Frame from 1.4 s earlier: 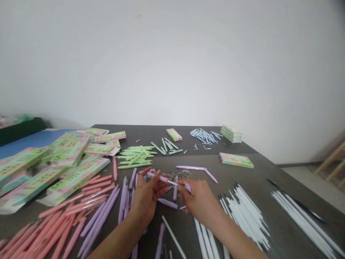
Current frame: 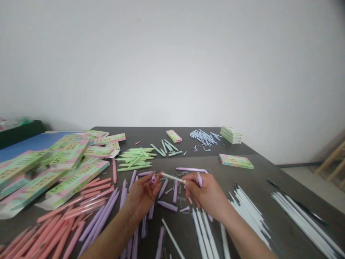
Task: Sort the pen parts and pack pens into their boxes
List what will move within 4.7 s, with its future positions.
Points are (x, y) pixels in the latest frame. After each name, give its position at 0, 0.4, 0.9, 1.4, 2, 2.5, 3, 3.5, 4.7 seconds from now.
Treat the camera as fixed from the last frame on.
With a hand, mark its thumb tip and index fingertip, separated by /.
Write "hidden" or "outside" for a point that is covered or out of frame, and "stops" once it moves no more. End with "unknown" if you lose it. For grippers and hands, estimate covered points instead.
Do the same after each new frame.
purple pen upper barrel: (154, 178) (155, 179) (158, 180) (159, 179) (161, 184) (154, 179) (151, 177) stops
white pen refill: (174, 178) (168, 184) (171, 187) (174, 185) (176, 186) (169, 180) (167, 178) stops
purple pen upper barrel: (200, 181) (193, 190) (182, 194) (187, 189) (186, 190) (190, 186) (192, 183) (210, 179) (208, 208)
purple pen tip section: hidden hidden hidden hidden hidden hidden (215, 222) (208, 210) (212, 219)
left hand: (154, 175)/(156, 173) (155, 176)/(156, 173) (164, 179)/(157, 174) (164, 180)/(162, 177) (165, 182)/(167, 182) (158, 177)/(158, 175) stops
right hand: (183, 180)/(182, 191) (179, 189)/(179, 201) (177, 192)/(172, 199) (181, 188)/(176, 197) (180, 190)/(172, 185) (180, 193)/(183, 186) (183, 183)/(183, 190) (209, 159)/(211, 171) (197, 189)/(190, 181)

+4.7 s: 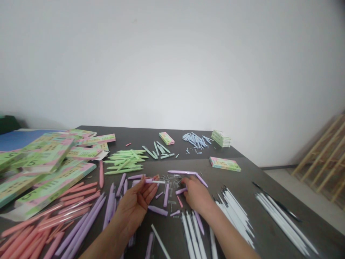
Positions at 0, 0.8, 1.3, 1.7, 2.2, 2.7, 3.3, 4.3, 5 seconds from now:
purple pen tip section: (182, 191) (180, 187) (179, 185) (182, 179) (173, 184) (171, 186) (169, 186) (164, 183) (164, 185)
left hand: (147, 180)/(147, 178) (145, 179)/(146, 178) (144, 179)/(146, 178) (143, 178)/(144, 177) (149, 181)/(151, 180) (153, 183)/(153, 181) (153, 182)/(153, 180) (150, 178)/(149, 178) (152, 177)/(151, 178)
right hand: (188, 193)/(182, 184) (194, 180)/(186, 176) (182, 186)/(179, 185) (182, 182)/(177, 179) (173, 186)/(168, 183) (171, 188)/(167, 186) (171, 185)/(170, 183) (170, 181)/(169, 192) (167, 185)/(169, 196)

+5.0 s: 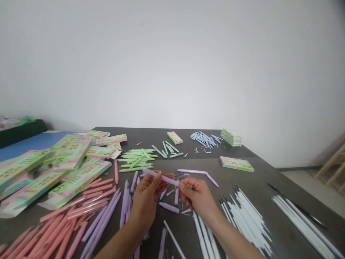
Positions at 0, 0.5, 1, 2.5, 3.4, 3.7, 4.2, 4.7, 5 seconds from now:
purple pen upper barrel: (156, 175) (148, 178) (150, 180) (166, 177) (167, 178) (166, 179) (167, 180) (168, 184) (167, 185)
purple pen tip section: (175, 183) (168, 207) (167, 214) (185, 180) (188, 179) (186, 178) (192, 178) (188, 183) (186, 185)
left hand: (163, 175)/(162, 175) (145, 165)/(144, 189) (148, 168)/(142, 189) (165, 176)/(165, 175) (165, 179)/(165, 176) (164, 178)/(164, 176) (163, 179)/(164, 177) (164, 182)/(162, 184) (162, 185)/(162, 186)
right hand: (178, 182)/(180, 193) (166, 200)/(164, 216) (161, 210)/(163, 224) (183, 183)/(188, 191) (186, 176)/(187, 180) (185, 178)/(186, 179) (184, 180)/(185, 179) (189, 187)/(184, 184) (192, 183)/(189, 178)

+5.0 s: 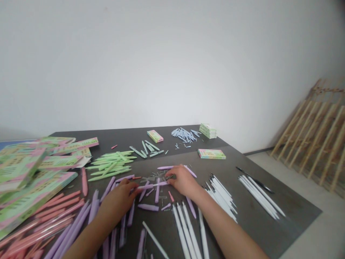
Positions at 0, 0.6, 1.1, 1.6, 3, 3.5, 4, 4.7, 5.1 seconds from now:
purple pen upper barrel: (141, 188) (149, 184) stops
purple pen upper barrel: (188, 199) (179, 184) (123, 183) (128, 179) (137, 180) (135, 181) (129, 182) (133, 183) (143, 187)
purple pen tip section: (192, 210) (192, 210) (154, 195) (153, 184) (160, 178) (167, 175) (171, 168) (175, 190) (176, 190)
white pen refill: hidden hidden hidden hidden hidden (152, 180) (146, 180) (149, 184) (154, 190)
left hand: (140, 188)/(140, 189) (139, 184)/(141, 180) (136, 177)/(138, 177) (134, 175)/(135, 177) (137, 179)/(139, 177) (134, 179)/(137, 179) (130, 179)/(133, 180) (134, 180)/(136, 182) (143, 184)/(146, 186)
right hand: (171, 180)/(168, 176) (185, 194)/(187, 193) (154, 184)/(152, 198) (156, 186)/(161, 197) (163, 176)/(162, 178) (169, 178)/(166, 175) (175, 169)/(172, 168) (175, 187)/(174, 180) (159, 196)/(150, 186)

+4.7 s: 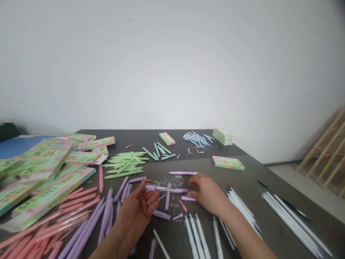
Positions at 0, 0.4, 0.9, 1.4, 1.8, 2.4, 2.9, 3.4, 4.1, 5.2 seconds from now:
purple pen upper barrel: (148, 187) (157, 193) (156, 193) (153, 195) (152, 197) (150, 194) (151, 193) (150, 193) (151, 193) (166, 204)
white pen refill: (162, 189) (178, 192) (181, 192) hidden hidden (185, 220) (202, 205) (211, 203) (211, 196) (211, 196)
left hand: (148, 182)/(150, 185) (156, 188)/(160, 191) (156, 187)/(159, 190) (153, 187)/(160, 187) (154, 187)/(163, 183) (153, 188)/(155, 183) (152, 189)/(155, 181) (152, 188)/(154, 182) (152, 187)/(154, 183) (172, 202)/(164, 189)
right hand: (189, 195)/(188, 187) (174, 205)/(167, 193) (181, 205)/(173, 201) (199, 170)/(194, 179) (188, 180)/(184, 189) (165, 202)/(164, 216) (178, 183)/(178, 195) (193, 179)/(192, 184) (194, 182)/(192, 178) (168, 191)/(166, 206)

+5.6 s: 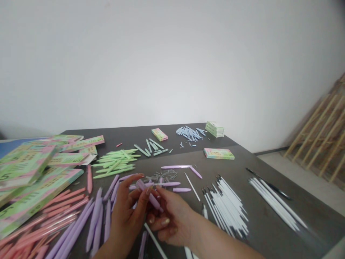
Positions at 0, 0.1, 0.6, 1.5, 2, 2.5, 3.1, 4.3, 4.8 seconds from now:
purple pen upper barrel: (148, 194) (147, 192) (142, 187) (141, 187) (141, 188) (153, 199) (156, 199) (150, 193) (145, 217)
small purple pen plunger: (161, 209) (161, 208) (159, 205) (158, 204) (170, 191) hidden hidden (160, 191) (157, 190)
left hand: (157, 194)/(142, 178) (155, 190)/(140, 177) (143, 180)/(138, 176) (139, 177)/(137, 177) (141, 179)/(139, 176) (169, 200)/(164, 196) (171, 199)/(167, 201) (156, 188)/(158, 193) (156, 190)/(158, 188)
right hand: (156, 185)/(147, 203) (156, 185)/(147, 204) (158, 183)/(143, 206) (155, 194)/(148, 206) (167, 186)/(163, 181) (161, 193)/(158, 177) (162, 184)/(158, 189) (162, 195)/(159, 193) (164, 196)/(155, 191)

